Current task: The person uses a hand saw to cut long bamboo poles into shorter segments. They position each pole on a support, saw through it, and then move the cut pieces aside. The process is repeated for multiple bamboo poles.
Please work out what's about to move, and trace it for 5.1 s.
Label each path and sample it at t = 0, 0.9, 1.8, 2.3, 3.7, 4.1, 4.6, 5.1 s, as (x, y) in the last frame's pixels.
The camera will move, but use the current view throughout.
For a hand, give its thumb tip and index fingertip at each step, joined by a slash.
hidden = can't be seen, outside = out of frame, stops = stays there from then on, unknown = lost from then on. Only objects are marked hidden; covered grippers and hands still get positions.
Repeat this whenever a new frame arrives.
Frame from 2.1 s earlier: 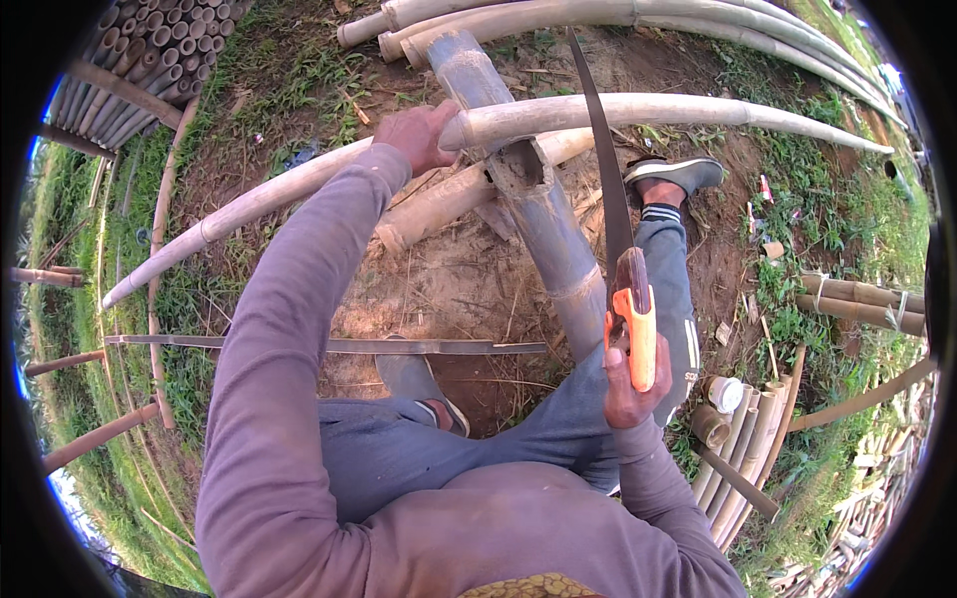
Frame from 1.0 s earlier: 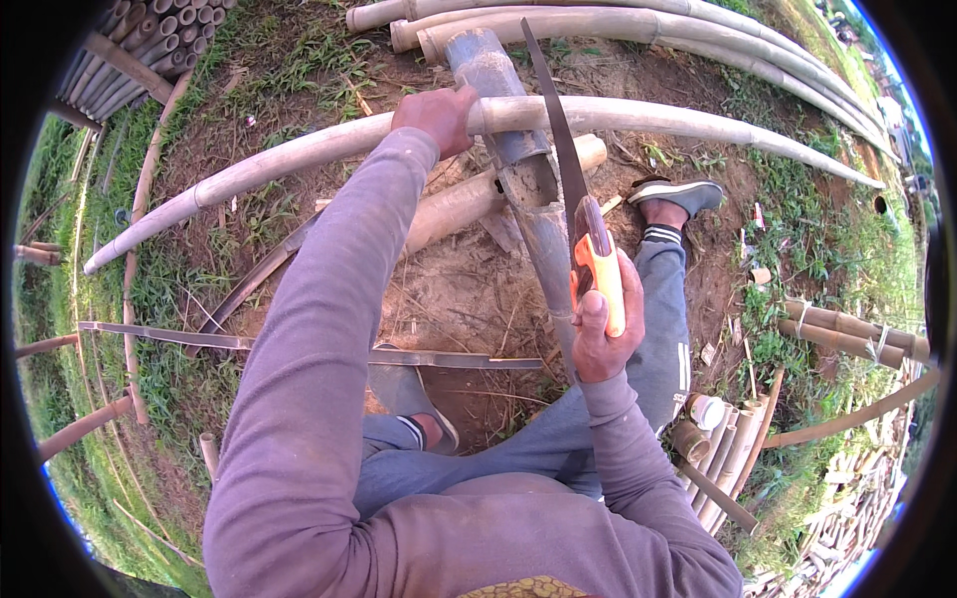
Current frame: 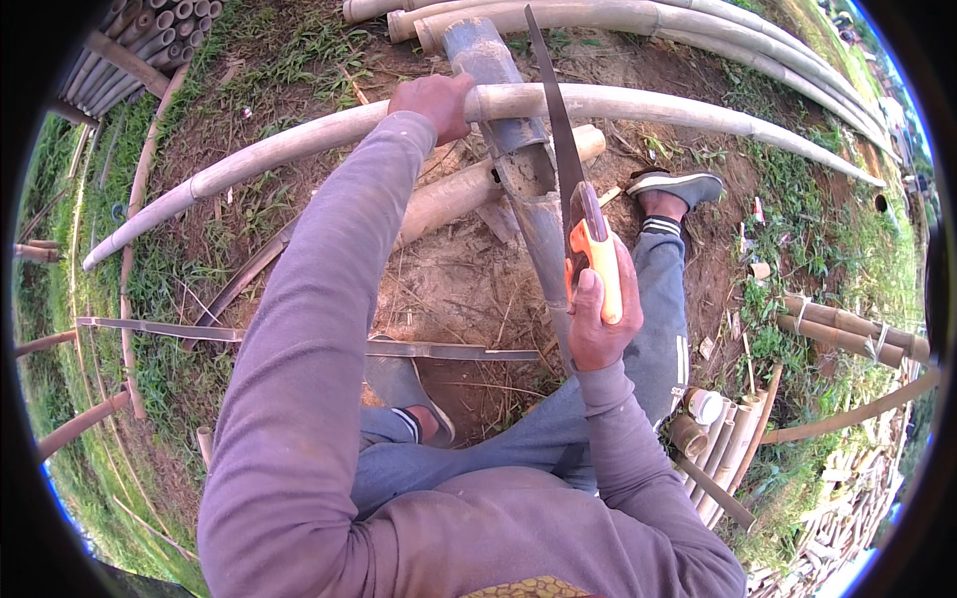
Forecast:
hand saw with orange handle: (570, 176) (577, 191) (574, 203) (574, 220) (561, 119) (563, 128) (570, 195) (581, 250)
left hand: (463, 129)/(461, 94) (530, 95)/(486, 86) (530, 95)/(480, 89) (533, 99)/(486, 88) (409, 133)/(402, 111) (412, 133)/(404, 109) (405, 127)/(402, 108) (403, 133)/(401, 112)
right hand: (586, 276)/(614, 241) (587, 295)/(615, 259) (583, 309)/(608, 271) (586, 323)/(609, 285) (581, 189)/(608, 160) (588, 221)/(605, 193) (596, 290)/(609, 256) (595, 340)/(617, 296)

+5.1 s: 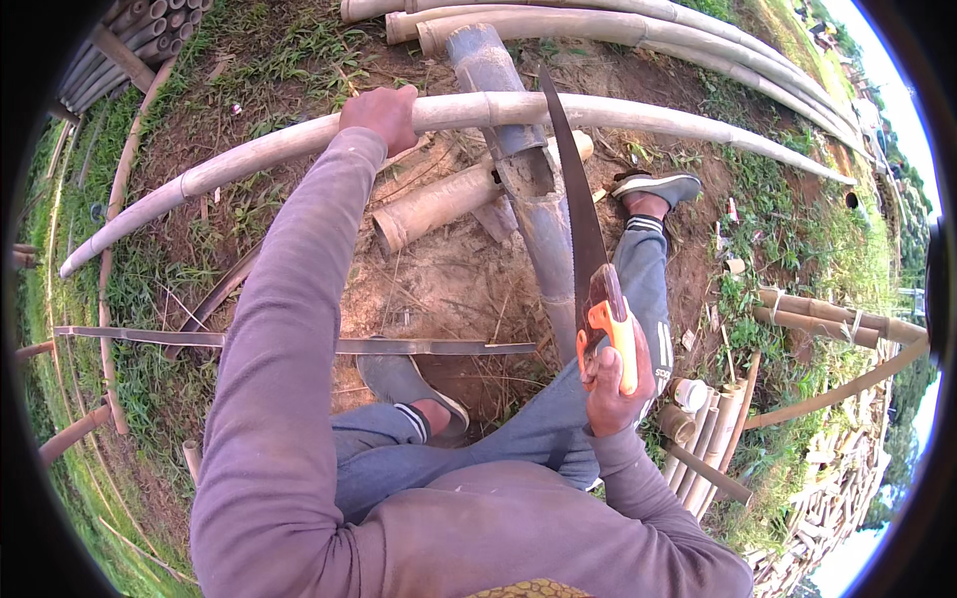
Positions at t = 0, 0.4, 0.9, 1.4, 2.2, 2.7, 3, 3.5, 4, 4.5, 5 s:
hand saw with orange handle: (588, 242) (580, 229) (576, 207) (575, 183) (576, 190) (595, 223) (567, 110) (569, 103) (568, 104) (564, 101) (565, 110)
right hand: (605, 324)/(620, 284) (601, 316)/(618, 281) (596, 292)/(615, 258) (595, 263)/(609, 235) (598, 297)/(621, 261) (620, 311)/(632, 280) (597, 191)/(609, 170) (592, 171)/(605, 151) (590, 170)/(604, 149) (582, 170)/(598, 149) (583, 187)/(602, 165)

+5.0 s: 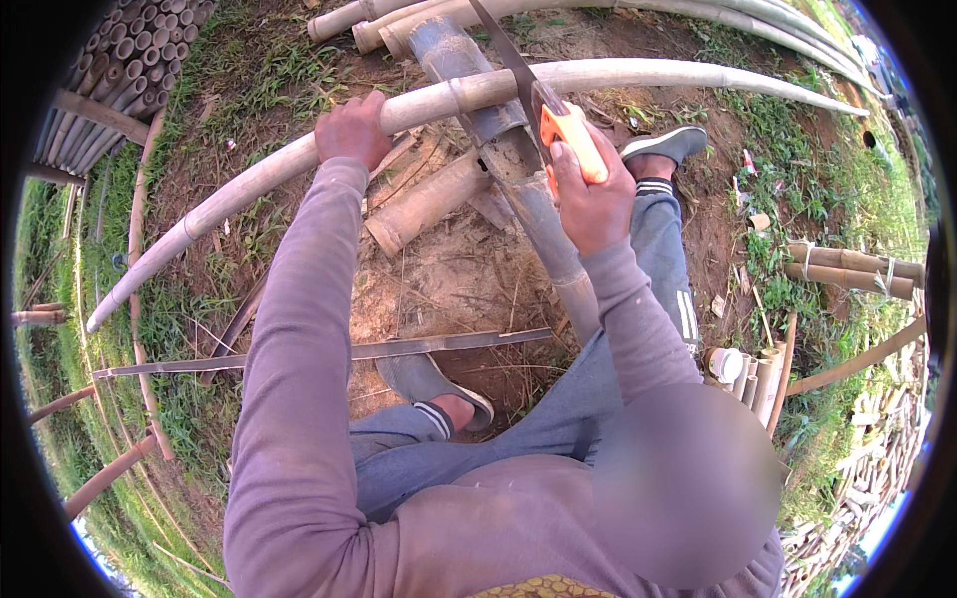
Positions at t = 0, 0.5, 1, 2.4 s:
hand saw with orange handle: (528, 85) (525, 84) (522, 67) (532, 90)
right hand: (562, 163)/(581, 136) (557, 163)/(575, 136) (544, 129)/(559, 105) (551, 173)/(572, 144)

